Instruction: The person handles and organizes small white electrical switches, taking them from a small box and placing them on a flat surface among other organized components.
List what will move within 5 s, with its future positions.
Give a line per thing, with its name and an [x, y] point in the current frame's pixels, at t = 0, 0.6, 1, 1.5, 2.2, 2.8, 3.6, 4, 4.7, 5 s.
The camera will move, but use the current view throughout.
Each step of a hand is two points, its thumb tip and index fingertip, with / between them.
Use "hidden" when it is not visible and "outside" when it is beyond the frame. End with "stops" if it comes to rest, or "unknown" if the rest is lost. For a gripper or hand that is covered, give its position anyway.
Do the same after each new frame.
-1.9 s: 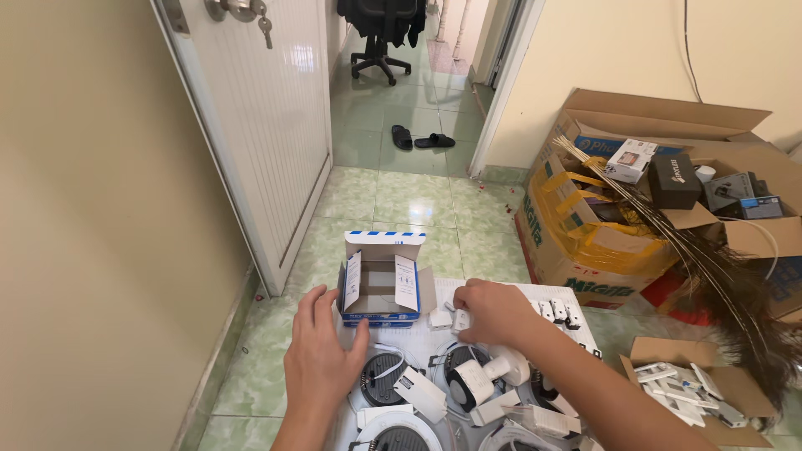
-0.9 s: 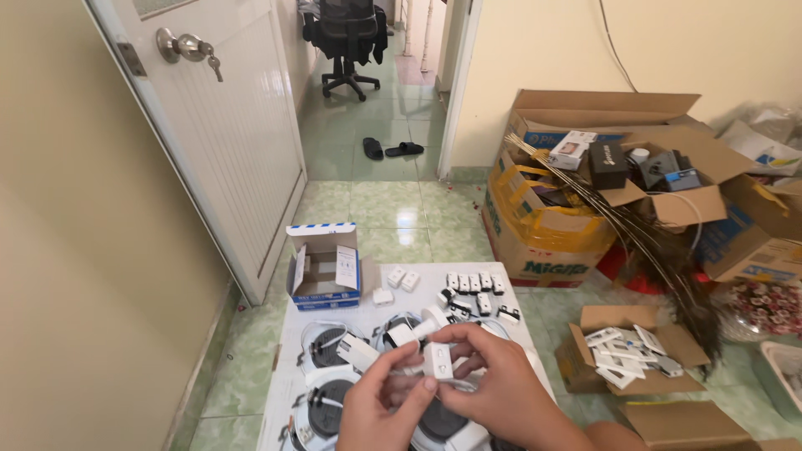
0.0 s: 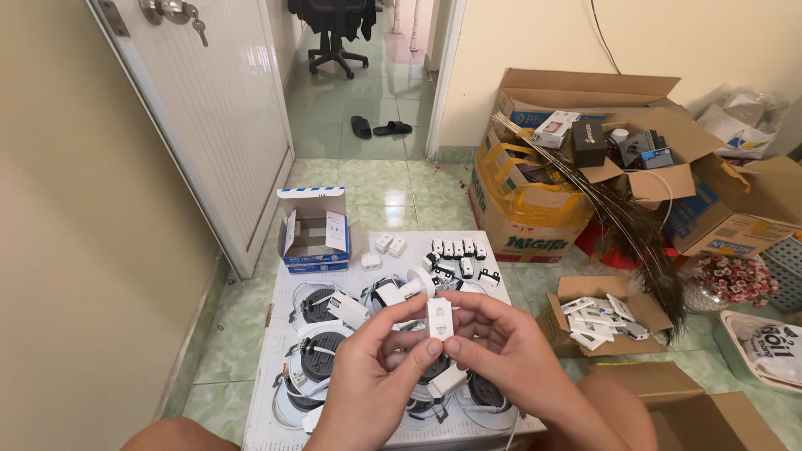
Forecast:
small white switch module: [440, 318] [435, 301] [437, 298] [440, 297] [449, 304] stops
left hand: [437, 346]/[428, 301] [432, 327]/[425, 286] [435, 322]/[426, 282] [439, 321]/[431, 278] [447, 325]/[448, 291] [450, 319]/[436, 278] [451, 327]/[446, 286] [450, 323]/[441, 279] [449, 321]/[443, 282] [452, 325]/[447, 285]
right hand: [446, 345]/[438, 300] [441, 326]/[433, 287] [444, 320]/[436, 283] [442, 323]/[442, 279] [456, 315]/[444, 306] [451, 323]/[447, 282] [465, 313]/[445, 284] [455, 318]/[446, 297] [464, 319]/[450, 281] [461, 308]/[441, 289]

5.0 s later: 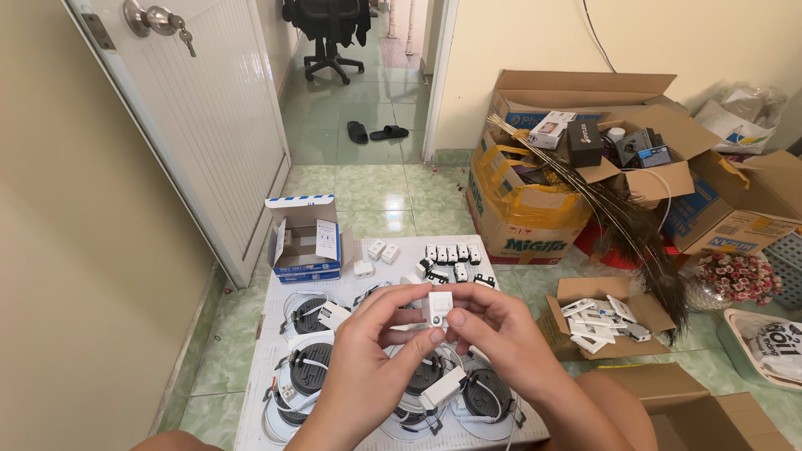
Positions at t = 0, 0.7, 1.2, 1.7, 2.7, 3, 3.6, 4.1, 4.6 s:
left hand: [439, 333]/[433, 292] [439, 327]/[424, 278] [438, 334]/[432, 285] [440, 332]/[425, 295] [425, 319]/[423, 295] [431, 327]/[422, 293] [436, 324]/[424, 295] [423, 320]/[424, 292] [406, 305]/[418, 285]
right hand: [448, 315]/[430, 295] [441, 328]/[439, 286] [437, 336]/[443, 284] [436, 336]/[438, 291] [429, 336]/[436, 291] [430, 334]/[434, 289] [432, 333]/[435, 290] [430, 339]/[440, 293] [419, 329]/[426, 283]

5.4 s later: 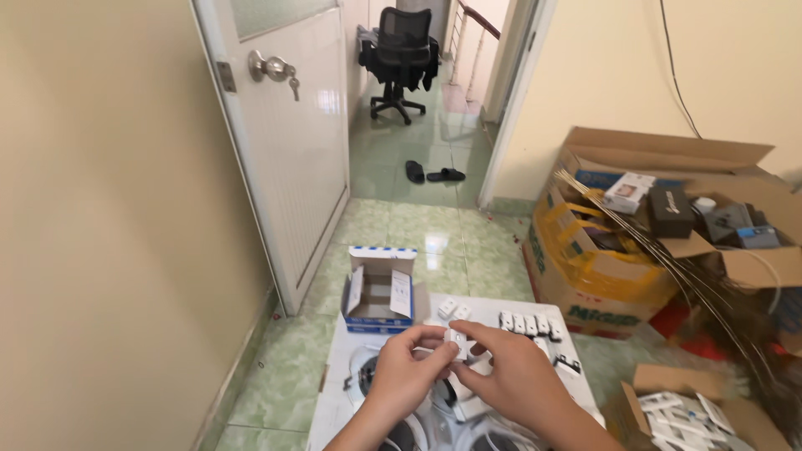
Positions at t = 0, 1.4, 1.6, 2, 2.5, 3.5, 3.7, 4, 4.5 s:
small white switch module: [455, 343] [368, 287] stops
small white switch module: [461, 313] hidden hidden [461, 311] [469, 314] [510, 346] [498, 349] stops
left hand: [453, 344]/[451, 336] [355, 314]/[350, 304] [358, 317]/[349, 301] [362, 324]/[345, 314] [366, 325]/[353, 327] [510, 369]/[501, 327] [498, 373]/[489, 329] [498, 376]/[496, 334] [502, 374]/[496, 341]
right hand: [456, 367]/[452, 327] [391, 288]/[393, 290] [409, 294]/[419, 289] [458, 321]/[466, 298] [459, 329]/[468, 304] [508, 373]/[508, 333] [502, 378]/[495, 334] [505, 374]/[493, 336] [499, 380]/[500, 338]

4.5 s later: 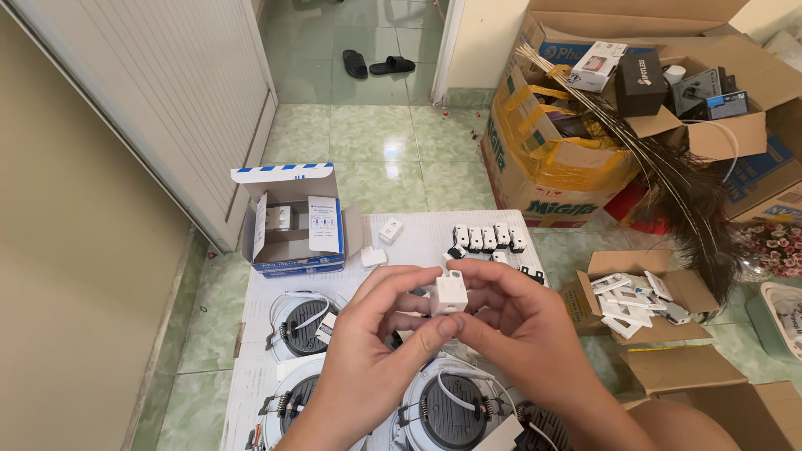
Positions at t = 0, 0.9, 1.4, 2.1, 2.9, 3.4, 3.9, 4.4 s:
right hand: [451, 323]/[451, 268] [458, 314]/[448, 275] [446, 325]/[446, 267] [455, 314]/[443, 287] [469, 304]/[444, 278] [458, 312]/[445, 276] [447, 323]/[447, 263] [445, 325]/[449, 268]

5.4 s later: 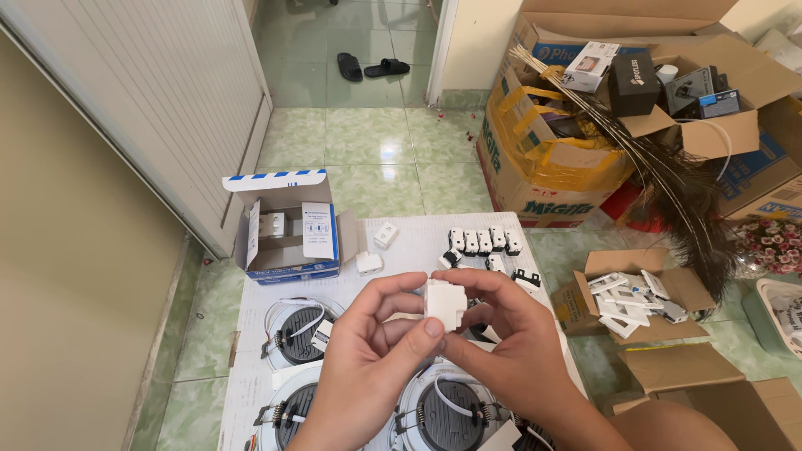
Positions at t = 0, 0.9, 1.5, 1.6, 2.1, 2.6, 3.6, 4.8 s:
small white switch module: [445, 304] [438, 304] [435, 302] [435, 302] [437, 302] [440, 305] [326, 286] hidden
left hand: [434, 327]/[425, 281] [431, 323]/[423, 280] [434, 323]/[424, 280] [428, 320]/[421, 279] [422, 317]/[421, 279] [417, 310]/[429, 289] [326, 288]/[331, 276] [256, 274]/[250, 248]
right hand: [431, 332]/[441, 279] [432, 332]/[438, 278] [433, 327]/[440, 276] [431, 329]/[441, 273] [431, 330]/[443, 276] [431, 334]/[440, 278] [357, 311]/[347, 266] [317, 228]/[317, 221]

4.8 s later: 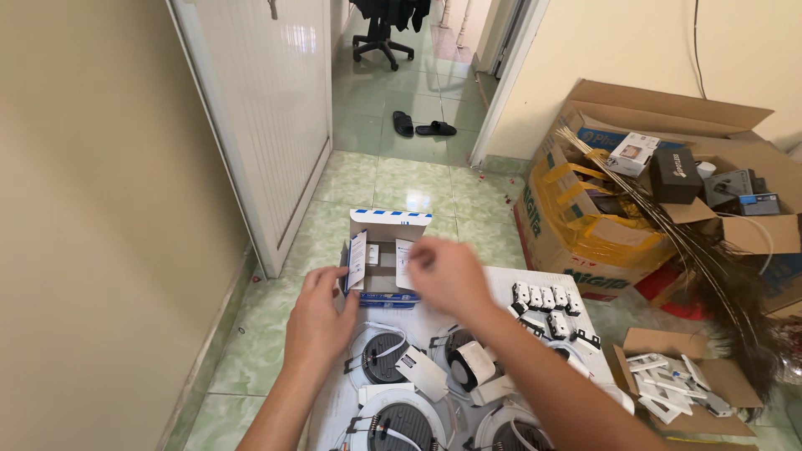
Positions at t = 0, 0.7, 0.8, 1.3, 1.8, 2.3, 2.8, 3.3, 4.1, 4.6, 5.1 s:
small white switch module: hidden [467, 275] [476, 283] [533, 329] [531, 337] [533, 339] stops
left hand: [353, 296]/[348, 273] [405, 318]/[390, 331] [440, 331]/[431, 333] [536, 358]/[522, 303] [530, 362]/[527, 314] [535, 363]/[522, 315] [531, 365]/[537, 333] [528, 366]/[520, 321] [531, 372]/[520, 325] [535, 371]/[520, 319] [529, 369]/[525, 325]
right hand: [412, 264]/[409, 258] [463, 288]/[472, 267] [472, 302]/[475, 273] [530, 357]/[522, 309] [534, 366]/[516, 322] [526, 365]/[521, 318] [545, 367]/[515, 328] [527, 363]/[518, 321] [528, 364]/[510, 335] [523, 368]/[520, 324] [543, 362]/[517, 324]

